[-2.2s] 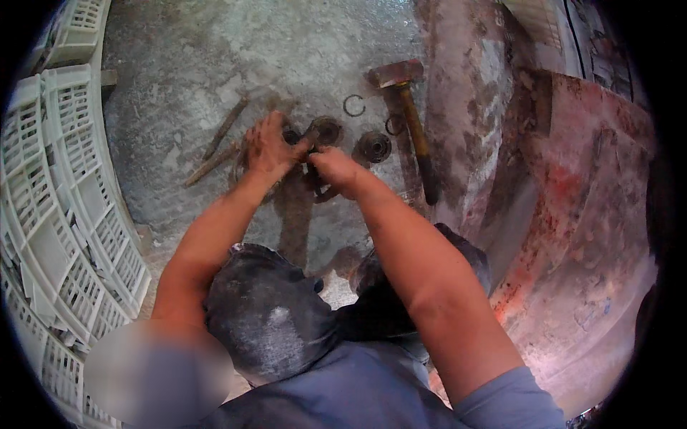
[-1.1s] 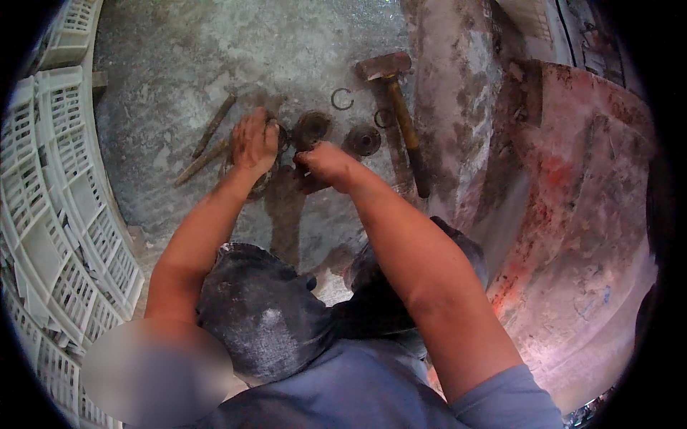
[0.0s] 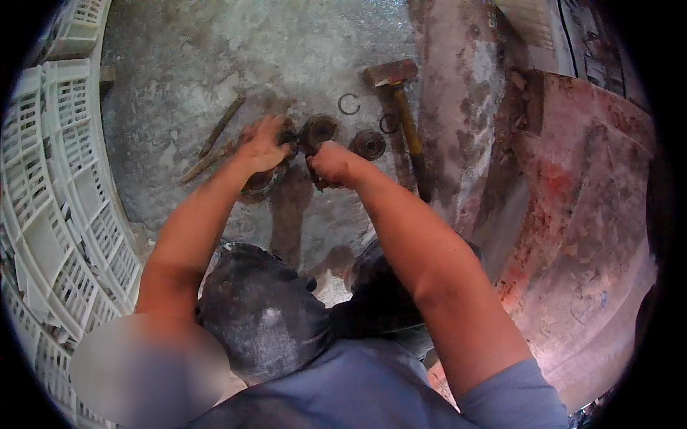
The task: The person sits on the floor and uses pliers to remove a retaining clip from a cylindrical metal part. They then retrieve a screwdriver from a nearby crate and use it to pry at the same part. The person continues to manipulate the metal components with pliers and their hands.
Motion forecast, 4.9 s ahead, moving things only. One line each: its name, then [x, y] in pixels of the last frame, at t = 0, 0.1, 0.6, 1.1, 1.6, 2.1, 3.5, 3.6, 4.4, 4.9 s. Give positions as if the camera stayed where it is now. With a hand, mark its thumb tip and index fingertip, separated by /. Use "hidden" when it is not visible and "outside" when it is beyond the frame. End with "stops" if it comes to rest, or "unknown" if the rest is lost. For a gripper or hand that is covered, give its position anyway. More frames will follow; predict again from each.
metal pliers: [311, 166] [312, 166] [310, 166] [308, 164] [312, 165] [310, 164] [311, 159] [309, 158] [309, 181] [315, 185]
left hand: [287, 147]/[280, 119] [289, 147]/[279, 117] [291, 147]/[282, 118] [290, 147]/[280, 117] [293, 152]/[282, 118] [293, 153]/[281, 117] [295, 153]/[285, 119] [296, 152]/[286, 119] [285, 158]/[267, 123] [282, 154]/[264, 124]
right hand: [312, 172]/[317, 177] [313, 177]/[316, 176] [304, 159]/[310, 169] [300, 156]/[311, 169] [310, 165]/[312, 170] [309, 172]/[310, 174] [315, 180]/[317, 175] [314, 179]/[316, 173] [306, 196]/[319, 191] [326, 204]/[329, 195]

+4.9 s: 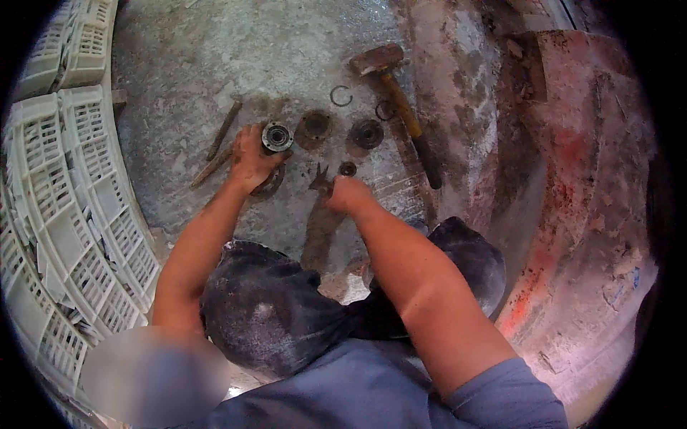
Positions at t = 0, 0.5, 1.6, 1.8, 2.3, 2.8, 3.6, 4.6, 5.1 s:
metal pliers: [322, 181] [319, 164] [297, 129] [296, 127] [293, 125] [295, 123] [313, 143] [288, 151] [299, 150]
right hand: [334, 199]/[338, 191] [315, 172]/[325, 157] [311, 139]/[312, 135] [310, 135]/[312, 131] [309, 136]/[310, 134] [311, 134]/[311, 130] [308, 139]/[316, 138] [285, 148]/[281, 149] [294, 150]/[294, 158]

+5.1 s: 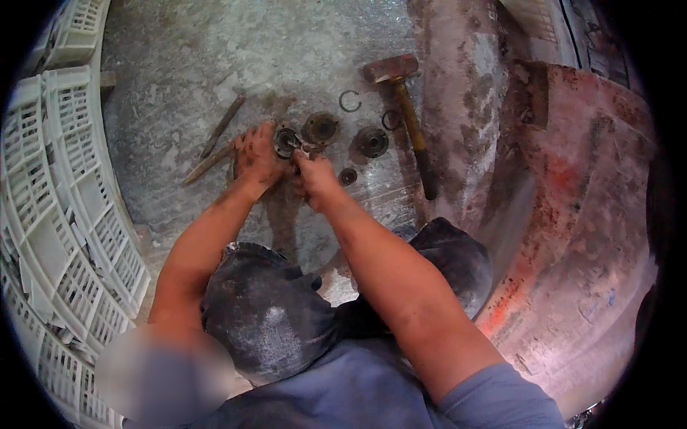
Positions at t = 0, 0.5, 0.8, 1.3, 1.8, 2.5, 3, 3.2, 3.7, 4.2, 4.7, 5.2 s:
metal pliers: [299, 151] [303, 146] [304, 144] [302, 155] [303, 149] [312, 148] [302, 149] [299, 158] [301, 168] [305, 166] [314, 159] [311, 151]
small retaining ring: hidden hidden hidden hidden hidden [262, 130] [252, 132] [251, 127] [249, 114] stops
left hand: [289, 157]/[272, 127] [288, 157]/[271, 126] [284, 158]/[269, 126] [286, 157]/[269, 124] [286, 155]/[267, 123] [269, 132]/[264, 120] [253, 138]/[254, 127] [253, 143]/[257, 131] [247, 139]/[242, 104] [278, 162]/[273, 124] [286, 164]/[269, 124] [284, 165]/[271, 126]
right hand: [295, 151]/[293, 159] [294, 148]/[294, 152] [296, 149]/[295, 154] [295, 164]/[295, 161] [300, 122]/[294, 124] [295, 148]/[303, 142] [281, 149]/[288, 141] [281, 154]/[285, 145] [292, 153]/[291, 153] [297, 152]/[295, 153] [309, 160]/[313, 156] [309, 155]/[316, 149]

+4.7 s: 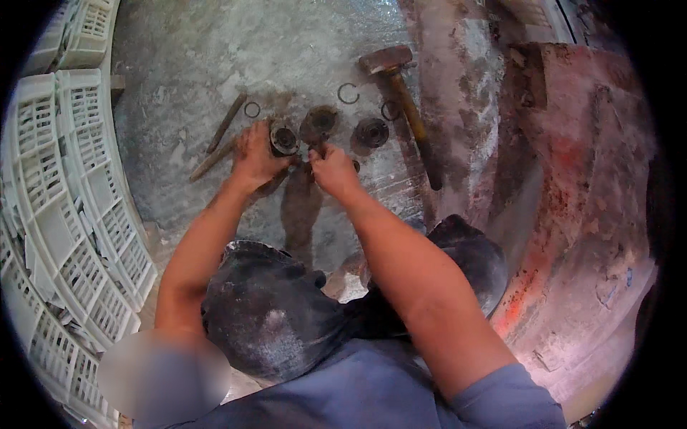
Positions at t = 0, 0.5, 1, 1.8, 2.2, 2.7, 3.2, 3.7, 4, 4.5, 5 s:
metal pliers: [317, 153] [313, 145] [313, 146] [310, 139] [310, 145] [314, 136] [314, 135] [313, 135] [312, 134] [312, 142] [317, 137]
right hand: [311, 154]/[316, 151] [311, 149]/[319, 144] [311, 146]/[322, 144] [319, 151]/[326, 143] [323, 155]/[329, 146] [324, 146]/[329, 140] [327, 151]/[330, 143] [327, 149]/[331, 143] [326, 149]/[330, 141] [325, 154]/[329, 145] [329, 150]/[334, 140]

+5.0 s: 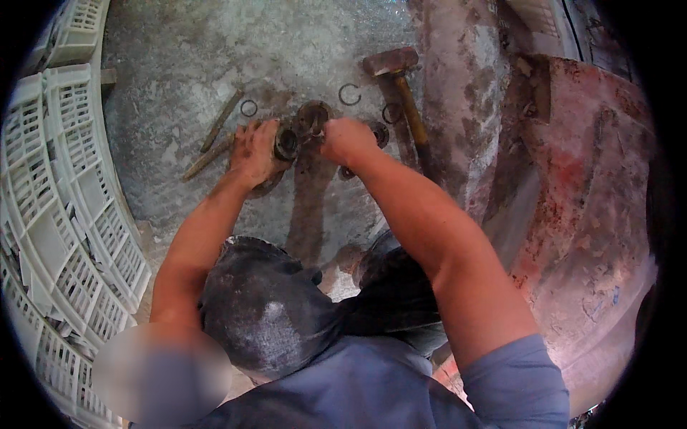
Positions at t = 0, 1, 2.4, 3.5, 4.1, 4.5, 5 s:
metal pliers: [316, 136] [311, 135] [314, 133] [317, 136] [313, 134] [313, 132] [318, 151]
right hand: [327, 150]/[333, 140] [329, 147]/[331, 140] [331, 150]/[334, 143] [336, 145]/[336, 140] [332, 145]/[333, 140] [332, 148]/[333, 138] [335, 174]/[334, 165]

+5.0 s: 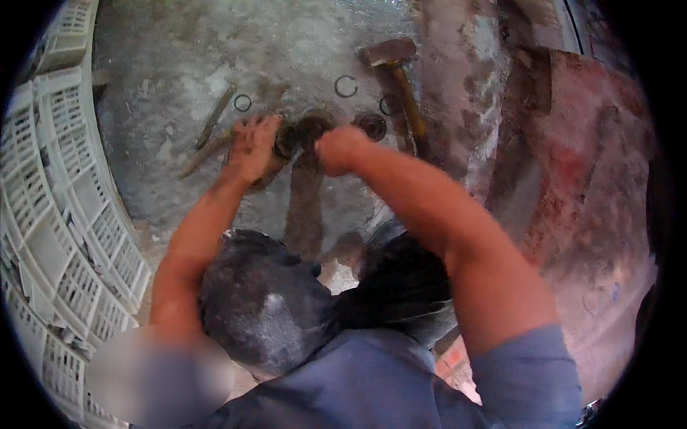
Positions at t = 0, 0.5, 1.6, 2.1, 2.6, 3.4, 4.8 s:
metal pliers: [316, 145] [329, 145] [303, 126] [302, 127] [300, 127] [279, 196] [301, 145]
round flanged metal cover: [313, 130] [329, 147] [339, 75] stops
left hand: [280, 158]/[277, 118] [280, 154]/[273, 115] [277, 163]/[263, 121] [276, 163]/[261, 121] [276, 167]/[264, 124] stops
right hand: [333, 168]/[332, 159] [341, 160]/[341, 148] [317, 143]/[319, 137] [321, 139]/[320, 135] [319, 139]/[318, 138] [306, 200]/[306, 198] [303, 156]/[316, 154]

